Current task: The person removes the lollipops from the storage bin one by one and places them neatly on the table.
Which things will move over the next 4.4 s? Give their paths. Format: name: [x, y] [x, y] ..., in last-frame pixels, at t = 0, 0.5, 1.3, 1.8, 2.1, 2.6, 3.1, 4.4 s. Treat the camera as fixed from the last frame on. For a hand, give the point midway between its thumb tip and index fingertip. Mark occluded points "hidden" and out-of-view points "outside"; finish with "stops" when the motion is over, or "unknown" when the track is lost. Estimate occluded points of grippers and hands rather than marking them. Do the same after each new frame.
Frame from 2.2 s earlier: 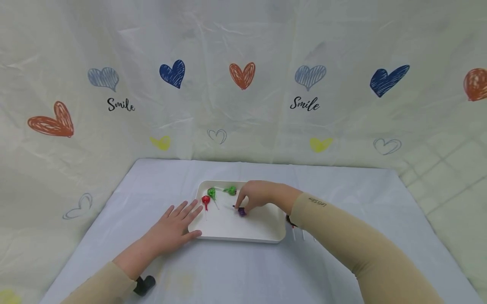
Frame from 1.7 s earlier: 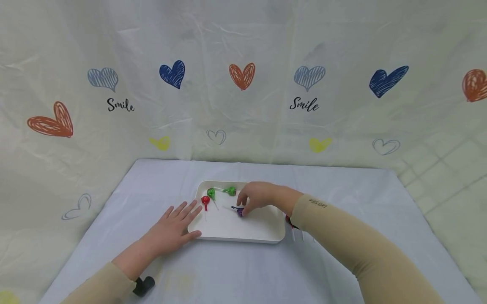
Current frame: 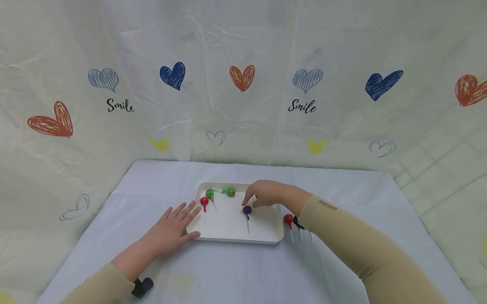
purple lollipop: [247, 212] [246, 212] [247, 212] [248, 207] [251, 202] [266, 196] [293, 199] [330, 222]
right hand: [254, 208] [251, 210] [252, 212] [253, 207] [257, 202] [272, 197] [299, 200] [337, 221]

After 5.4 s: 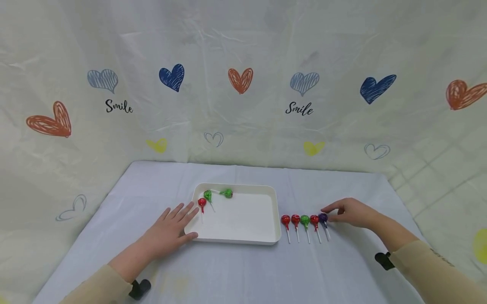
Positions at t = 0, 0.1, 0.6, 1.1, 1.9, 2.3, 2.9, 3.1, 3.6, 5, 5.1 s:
right hand: [331, 219] [331, 218] [329, 220] [329, 221] [331, 221] [329, 222] [329, 222] [329, 222] [329, 221] [321, 209] [317, 208]

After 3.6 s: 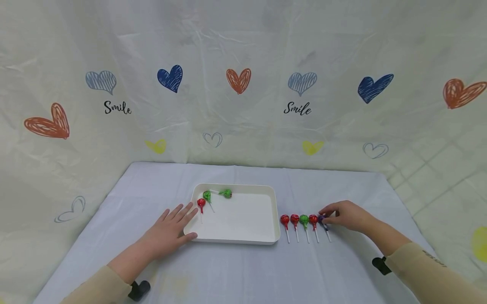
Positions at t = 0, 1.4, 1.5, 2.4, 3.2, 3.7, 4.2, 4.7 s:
right hand: [328, 221] [320, 209] [316, 207] [265, 196] [237, 195] [235, 194] [234, 195] [239, 201]

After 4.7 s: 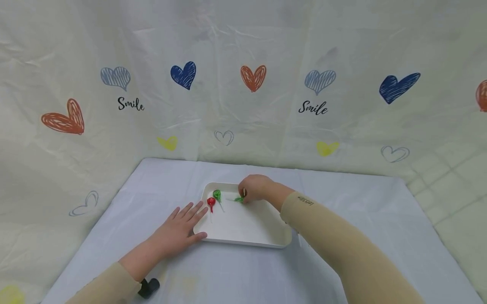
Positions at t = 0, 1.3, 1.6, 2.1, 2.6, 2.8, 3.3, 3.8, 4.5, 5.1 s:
green lollipop: [240, 199] [242, 206] [245, 207] [247, 208] [246, 207] [246, 207] [248, 207] [253, 198] [293, 195] [343, 213]
right hand: [250, 202] [250, 206] [252, 207] [253, 205] [251, 207] [252, 208] [253, 208] [258, 199] [298, 194] [348, 213]

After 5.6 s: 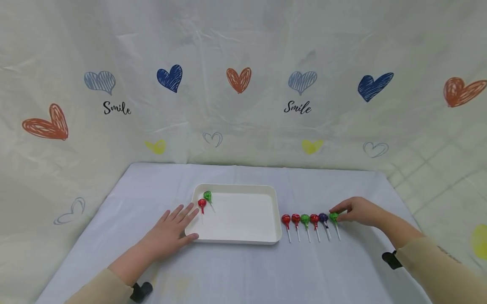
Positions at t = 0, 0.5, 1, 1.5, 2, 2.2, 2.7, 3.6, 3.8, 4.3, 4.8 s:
right hand: [341, 219] [339, 219] [340, 217] [337, 211] [321, 202] [311, 199] [283, 191] [235, 192] [227, 194] [217, 198] [213, 200]

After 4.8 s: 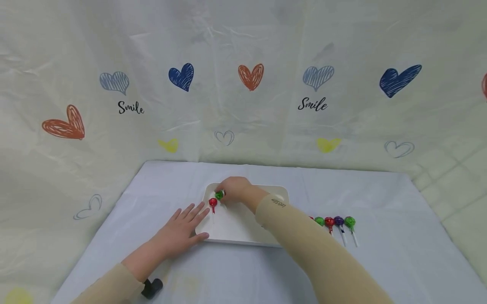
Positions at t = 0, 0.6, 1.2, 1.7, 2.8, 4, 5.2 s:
green lollipop: [220, 196] [237, 202] [241, 206] [242, 206] [250, 203] [310, 198] [361, 225]
right hand: [224, 199] [241, 203] [247, 205] [246, 206] [255, 202] [316, 197] [367, 224]

